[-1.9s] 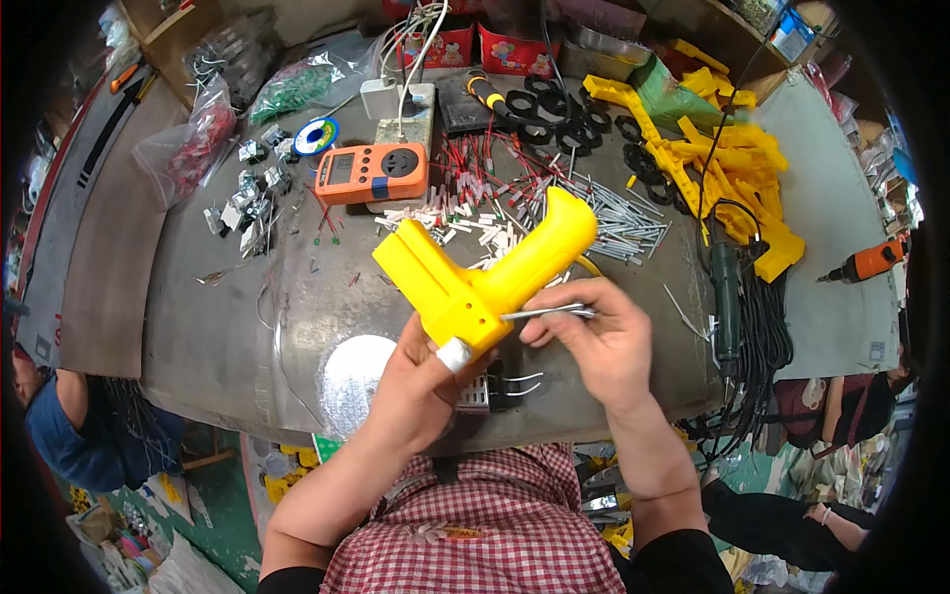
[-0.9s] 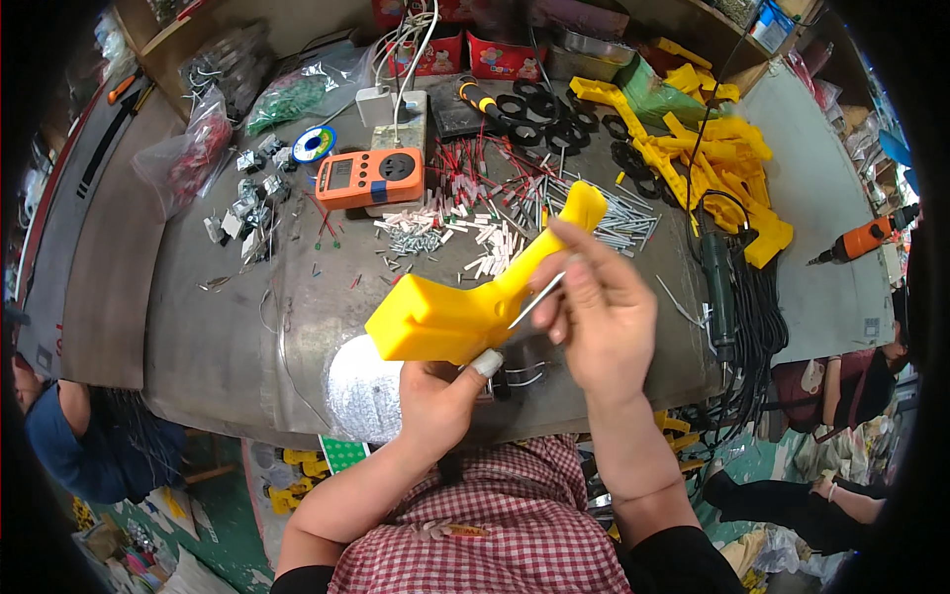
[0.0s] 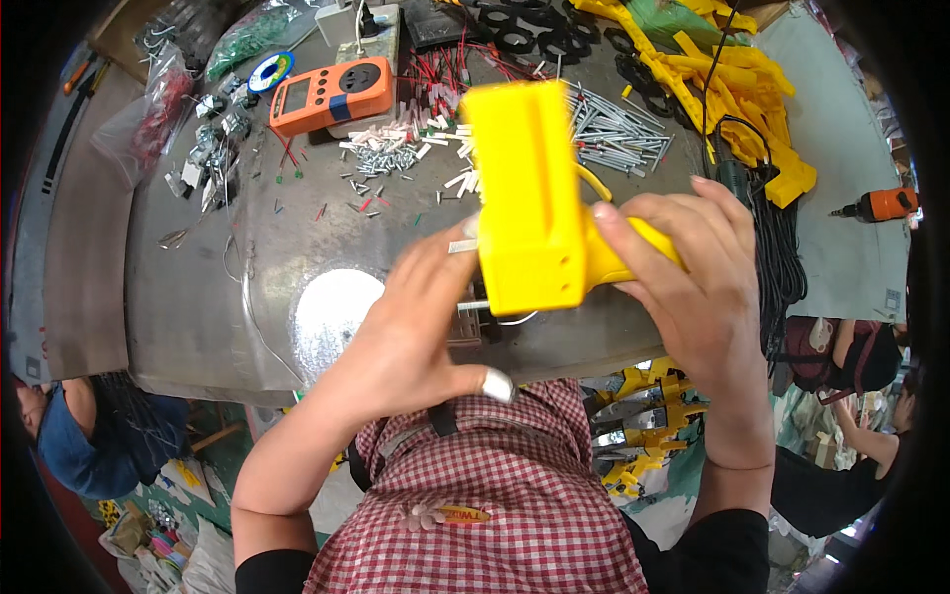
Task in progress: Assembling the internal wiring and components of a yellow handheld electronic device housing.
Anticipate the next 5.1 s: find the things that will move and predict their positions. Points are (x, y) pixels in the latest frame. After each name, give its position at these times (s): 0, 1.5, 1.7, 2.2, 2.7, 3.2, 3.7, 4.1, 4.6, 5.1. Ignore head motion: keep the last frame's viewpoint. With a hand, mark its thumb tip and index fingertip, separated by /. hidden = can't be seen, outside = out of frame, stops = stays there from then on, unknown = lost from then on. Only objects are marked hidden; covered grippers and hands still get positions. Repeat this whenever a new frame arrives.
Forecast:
yellow plastic handle housing: (552, 230) (528, 307) (533, 324) (525, 321) (525, 324) (530, 322) (525, 318) (520, 307) stops
dark green electric screwdriver: hidden (733, 207) (765, 254) (683, 301) (681, 305) (676, 311) (678, 301) (677, 290) (666, 321) (682, 327)
left hand: (494, 359)/(488, 245) (467, 368)/(461, 291) (471, 379)/(470, 303) (466, 378)/(467, 303) (470, 381)/(471, 306) (473, 382)/(475, 303) (476, 380)/(473, 300) (484, 373)/(472, 287) (470, 364)/(464, 285) (469, 365)/(460, 288)
right hand: (631, 290)/(600, 228) (731, 250)/(762, 221) (775, 257)/(763, 226) (751, 279)/(720, 245) (747, 285)/(721, 252) (742, 295)/(720, 262) (739, 282)/(716, 250) (743, 270)/(718, 237) (731, 294)/(701, 259) (751, 309)/(728, 272)

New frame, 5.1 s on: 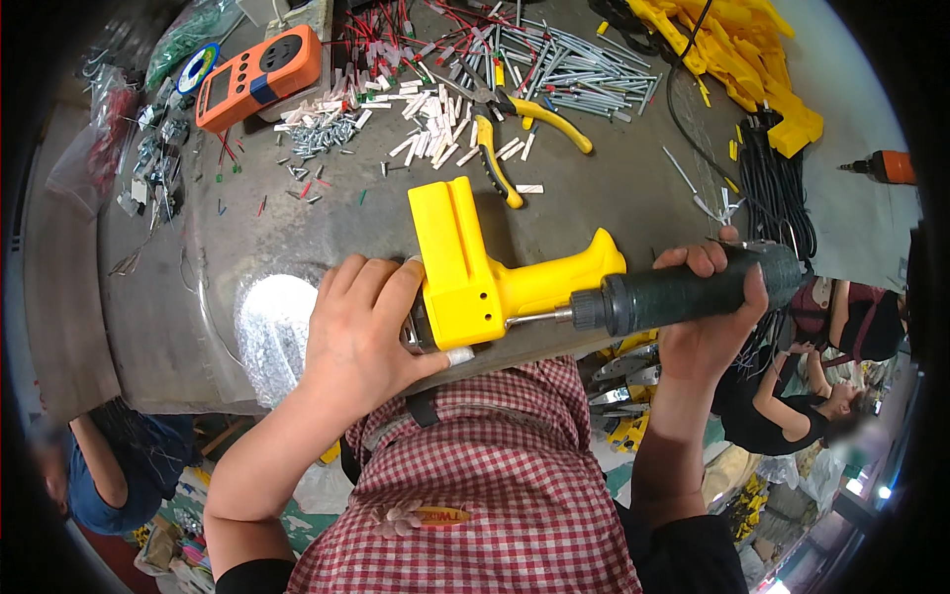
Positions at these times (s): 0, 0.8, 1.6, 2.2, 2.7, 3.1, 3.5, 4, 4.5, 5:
yellow plastic handle housing: (487, 282) (484, 277) (474, 237) (466, 239) (466, 239) (468, 228) (503, 263) (497, 283) stops
bubble-wrapped round heating plate: (291, 333) (295, 331) (308, 294) (298, 307) (298, 307) (314, 303) (320, 300) (330, 297) (288, 318) (288, 318)
dark green electric screwdriver: (680, 291) (674, 291) (747, 185) (709, 157) stops
green sticker sheet: hidden hidden hidden (314, 404) (309, 412) (289, 419) stops
left hand: (440, 352)/(416, 269) (454, 349)/(421, 265) (446, 303)/(398, 215) (336, 428)/(329, 418) (299, 433)/(290, 419) (292, 318)/(276, 250) (338, 392)/(320, 351) (375, 340)/(343, 243) (363, 230)/(360, 199) (360, 235)/(335, 160)
right hand: (760, 273)/(731, 228) (744, 275)/(722, 233) (766, 137)/(748, 137) (336, 432)/(323, 416) (357, 363)/(358, 357) (527, 199)/(515, 180) (515, 133)/(512, 118) (435, 69)/(429, 36) (415, 254)/(404, 224) (515, 44)/(523, 46)

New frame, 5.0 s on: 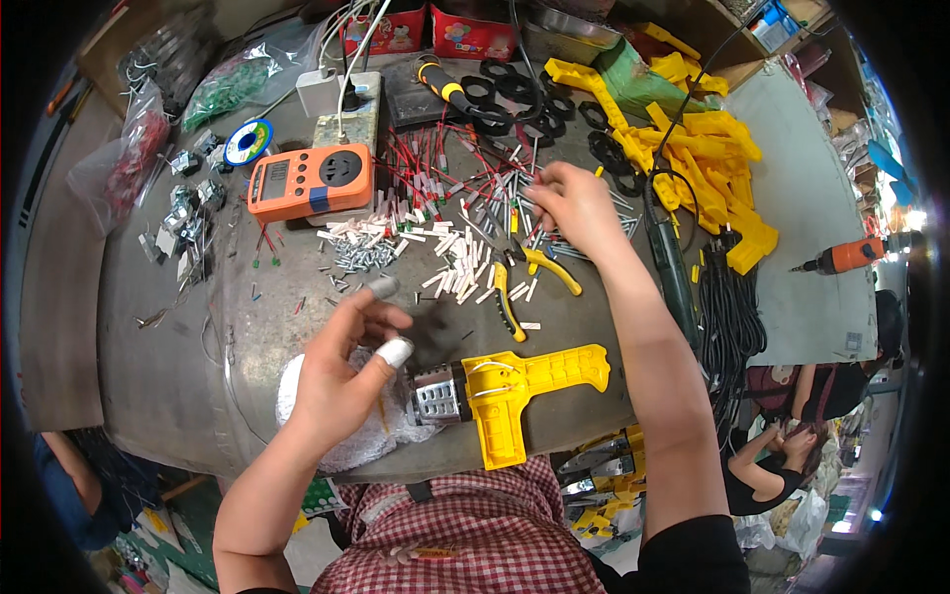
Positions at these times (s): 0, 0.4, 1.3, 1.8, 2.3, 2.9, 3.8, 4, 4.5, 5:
indicator light with red and black wires: (522, 193) (492, 175) (460, 385) (471, 435) (512, 399) (551, 362) (512, 384) (552, 354) (569, 354) (560, 385)
left hand: (400, 353)/(383, 285) (401, 364)/(396, 315) (385, 399)/(418, 359) (421, 479)/(443, 417) (380, 528)/(387, 517) (479, 402)/(483, 384) (469, 409)/(467, 391) stops
right hand: (528, 190)/(534, 190) (500, 203)/(512, 201) (491, 400)/(494, 386) (508, 445)/(526, 437) (573, 435)/(571, 425) (528, 373)/(530, 357) (522, 391)/(526, 377) (556, 372)/(552, 357) (524, 369)/(530, 360) (519, 376)/(527, 366)

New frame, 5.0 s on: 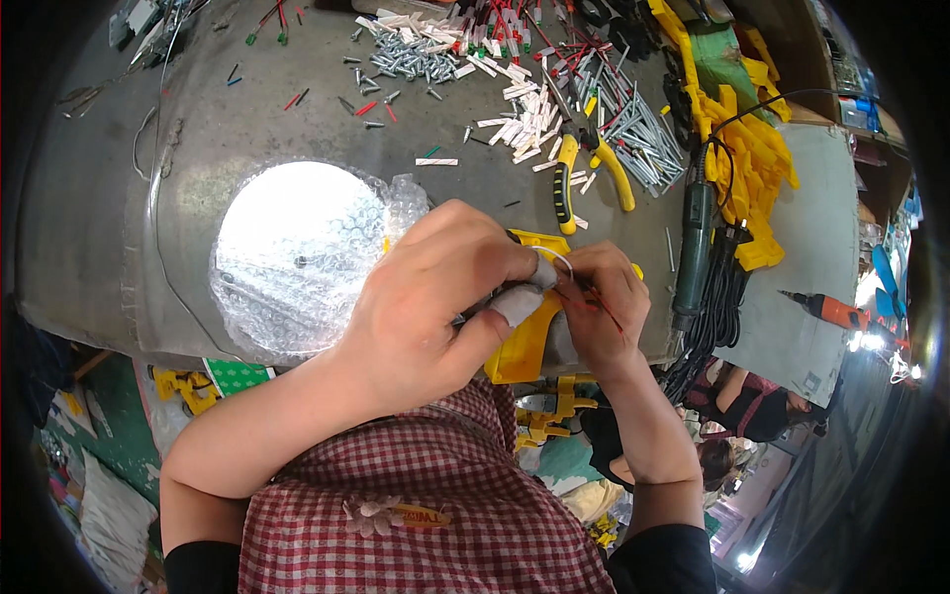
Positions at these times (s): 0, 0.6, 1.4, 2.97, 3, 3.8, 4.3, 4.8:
yellow plastic handle housing: (531, 319) (551, 279) (502, 380) (491, 329) stops
bubble-wrapped round heating plate: (309, 260) (291, 245) (199, 314) (272, 304) stops
indicator light with red and black wires: (597, 300) (532, 345) (364, 443) (462, 326) (463, 326) (558, 333) (556, 312) (549, 314)
left hand: (512, 302)/(518, 273) (488, 304)/(509, 208) (429, 388)/(476, 320) (432, 337)/(450, 279) (434, 337)/(453, 279) (446, 352)/(469, 304) (445, 371)/(470, 349) (450, 279)/(457, 257)
right hand: (547, 275)/(565, 266) (605, 254)/(603, 230) (548, 403)/(571, 387) (491, 326)/(488, 312) (488, 329)/(485, 314) (503, 310)/(516, 297) (504, 299)/(518, 287) (504, 289)/(518, 280)

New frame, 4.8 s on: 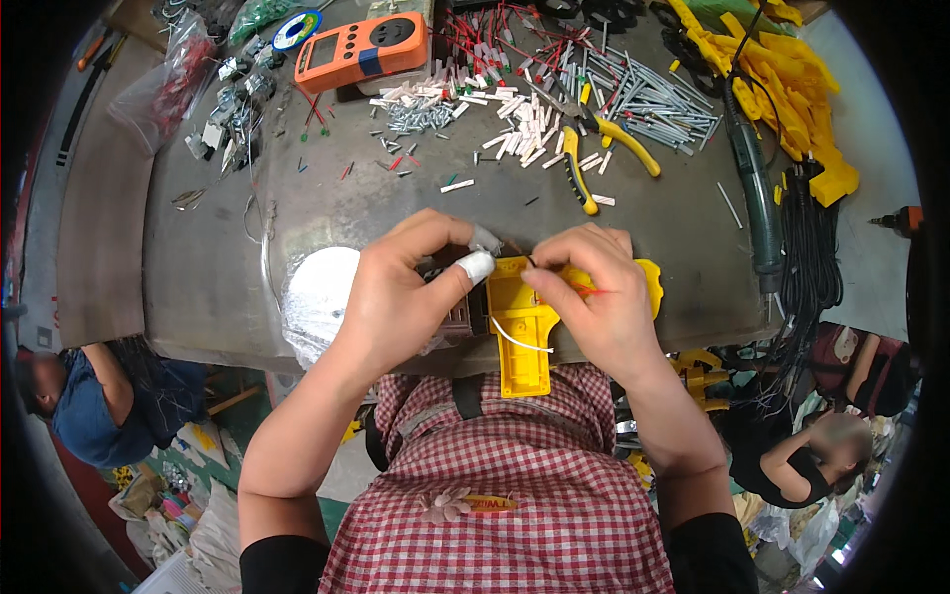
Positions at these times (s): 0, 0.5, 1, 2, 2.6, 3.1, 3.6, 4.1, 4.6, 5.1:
indicator light with red and black wires: (579, 290) (566, 285) (563, 285) (528, 315) (546, 289) (538, 286) (528, 295) (521, 311) (506, 331) (528, 290)
left hand: (485, 274)/(486, 255) (474, 255)/(473, 236) (485, 257)/(478, 243) (458, 276)/(453, 264) (456, 274)/(441, 240) (447, 280)/(440, 258) (452, 292)/(440, 264) (448, 228)/(448, 206) (586, 203)/(598, 188) (431, 264)/(430, 245)
right hand: (529, 274)/(544, 264) (505, 265)/(516, 264) (505, 269)/(519, 270) (497, 275)/(506, 269) (491, 287)/(504, 277) (486, 292)/(499, 282) (482, 287)/(496, 279) (486, 284)/(506, 279) (477, 306)/(492, 296) (486, 284)/(503, 282)

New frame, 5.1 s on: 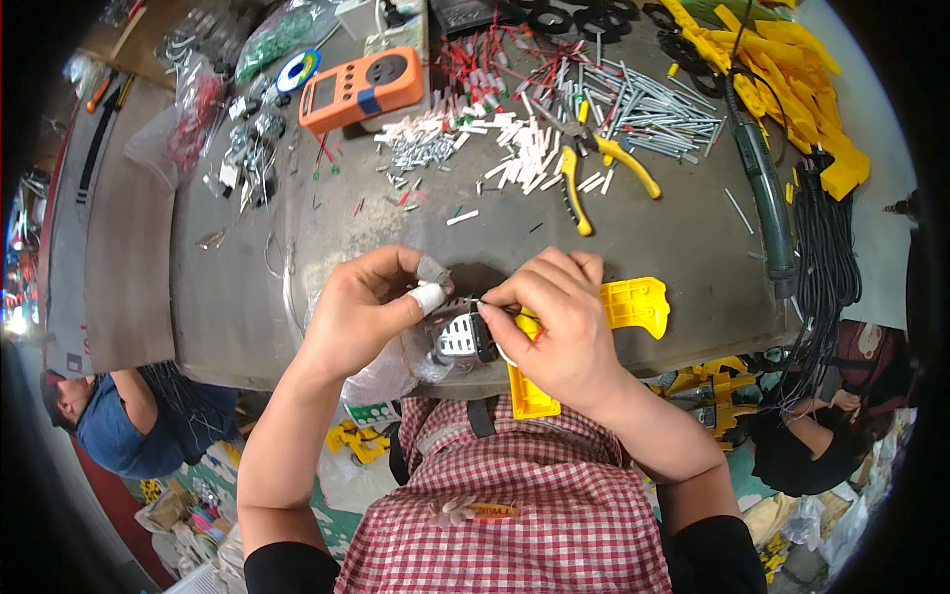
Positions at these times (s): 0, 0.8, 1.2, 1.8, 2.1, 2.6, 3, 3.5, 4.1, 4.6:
indicator light with red and black wires: (527, 319) (536, 343) (535, 325) (532, 303) stops
white insulating sleeve: (430, 285) (442, 293) (468, 301) (469, 308) (480, 322) stops
black coiled power cord: hidden hidden hidden hidden (830, 282) (845, 281) (889, 214) (783, 212) (769, 203) (764, 203)
white insulating sleeve: hidden hidden hidden hidden hidden hidden hidden (475, 186) (488, 236) (503, 241)
left hand: (438, 296)/(436, 278) (453, 306)/(442, 274) (423, 304)/(434, 287) (410, 304)/(399, 297) (355, 282)/(345, 247) (570, 467)/(605, 393) (648, 443)/(702, 378) (465, 220)/(479, 173) (484, 247)/(483, 222) (497, 251)/(493, 196)
right hand: (489, 313)/(505, 311) (499, 320)/(505, 299) (495, 315)/(506, 301) (799, 251)/(804, 243) (838, 261)/(840, 262) (850, 286)/(854, 266) (892, 230)/(872, 187) (616, 210)/(597, 206) (574, 249)/(566, 229) (569, 248)/(566, 236)

